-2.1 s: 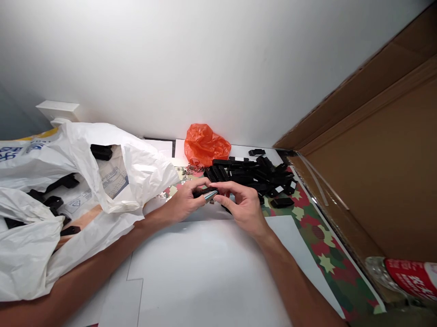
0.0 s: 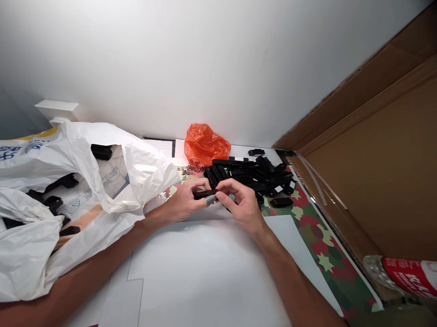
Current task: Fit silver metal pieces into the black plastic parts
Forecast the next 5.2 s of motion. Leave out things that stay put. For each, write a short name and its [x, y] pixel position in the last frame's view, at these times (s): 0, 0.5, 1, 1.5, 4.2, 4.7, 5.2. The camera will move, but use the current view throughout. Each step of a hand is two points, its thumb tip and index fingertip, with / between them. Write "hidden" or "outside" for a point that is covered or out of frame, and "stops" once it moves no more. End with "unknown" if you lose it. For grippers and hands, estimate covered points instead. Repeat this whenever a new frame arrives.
black plastic part: [204, 193] [207, 197] [207, 196] [205, 194] [195, 185] [193, 187] [193, 192]
left hand: [216, 199]/[206, 199] [218, 203]/[206, 204] [214, 204]/[204, 202] [216, 199]/[202, 198] [205, 186]/[198, 180] [203, 179]/[197, 181] [201, 184]/[199, 179]
right hand: [216, 191]/[215, 192] [218, 198]/[221, 203] [215, 195]/[224, 203] [216, 192]/[220, 201] unknown

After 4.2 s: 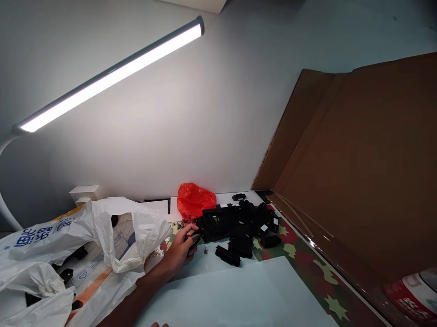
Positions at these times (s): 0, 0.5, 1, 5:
left hand: [201, 237]/[197, 233] [199, 231]/[196, 234] [198, 235]/[197, 232] [204, 244]/[208, 244]

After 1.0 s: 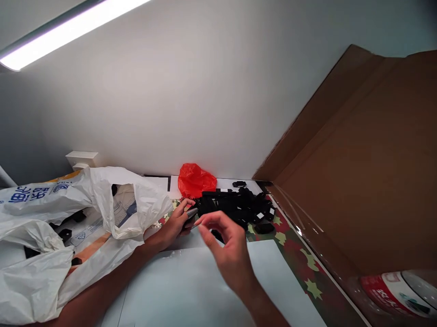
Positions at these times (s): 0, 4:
left hand: [196, 213]/[194, 209] [201, 222]/[205, 222]
right hand: [201, 225]/[199, 228] [34, 293]/[58, 284]

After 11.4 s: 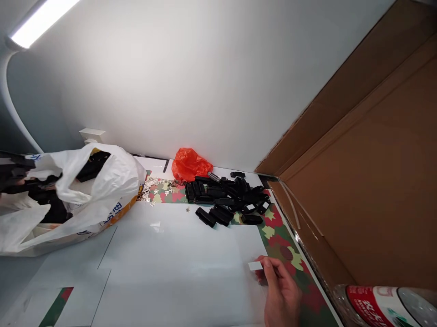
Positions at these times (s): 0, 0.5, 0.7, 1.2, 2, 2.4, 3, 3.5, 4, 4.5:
small white label: [256, 265] [257, 263] [261, 261] [293, 263] hidden hidden [180, 219] [179, 220] stops
handful of black plastic parts: [122, 210] [180, 230] [206, 239] [241, 244] [230, 255] stops
black plastic part: hidden hidden hidden hidden [199, 210] [181, 216] [173, 219] stops

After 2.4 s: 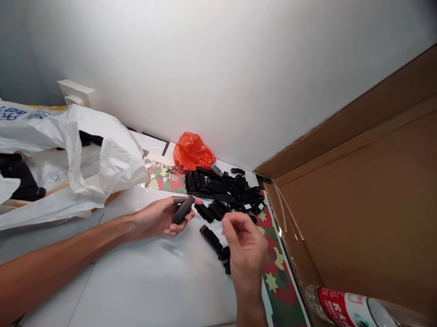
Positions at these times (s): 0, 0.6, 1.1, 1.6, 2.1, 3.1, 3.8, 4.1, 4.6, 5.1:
small white label: hidden [181, 212] [180, 213] [179, 213] [177, 213] [169, 208] [170, 206] [170, 206] [168, 203] [164, 214]
black plastic part: [183, 210] [174, 212] [174, 213] [174, 213] [172, 213] [167, 210] [167, 209] [167, 209] [166, 204] [169, 217]
left hand: [189, 200]/[200, 203] [185, 198]/[183, 212] [188, 199]/[179, 213] [186, 199]/[184, 211] [186, 198]/[183, 209] [180, 199]/[171, 212] [179, 198]/[177, 206] [177, 198]/[178, 205] [174, 191]/[178, 201] [172, 230]/[174, 226]
right hand: [225, 219]/[224, 224] [186, 203]/[186, 208] [186, 204]/[185, 210] [184, 204]/[185, 210] [183, 205]/[185, 207] [188, 202]/[200, 185] [189, 202]/[200, 187] [190, 200]/[201, 186] [199, 201]/[196, 199] [187, 199]/[184, 200]

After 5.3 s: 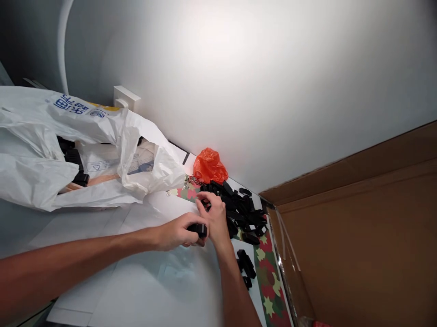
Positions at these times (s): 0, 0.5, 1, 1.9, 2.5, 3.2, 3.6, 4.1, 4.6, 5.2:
small white label: [192, 220] [189, 231] [190, 223] [188, 214] [188, 211] hidden hidden hidden hidden hidden
black plastic part: [198, 230] [187, 230] [190, 220] [187, 214] [187, 210] [194, 201] [198, 198] [197, 201] stops
left hand: [194, 246]/[200, 244] [198, 228]/[194, 233] [199, 202]/[198, 225] [193, 193]/[194, 218] [194, 194]/[194, 214] [200, 195]/[202, 205] [208, 199]/[201, 202] [201, 205]/[202, 201] [203, 207]/[201, 205] [206, 209]/[198, 206]
right hand: [198, 200]/[194, 198] [185, 189]/[182, 190] [187, 190]/[186, 191] [193, 189]/[190, 188] [192, 188]/[188, 189] [209, 203]/[210, 202] [212, 203]/[215, 200] [214, 207]/[214, 203] [214, 207]/[213, 204] [212, 204]/[210, 198]

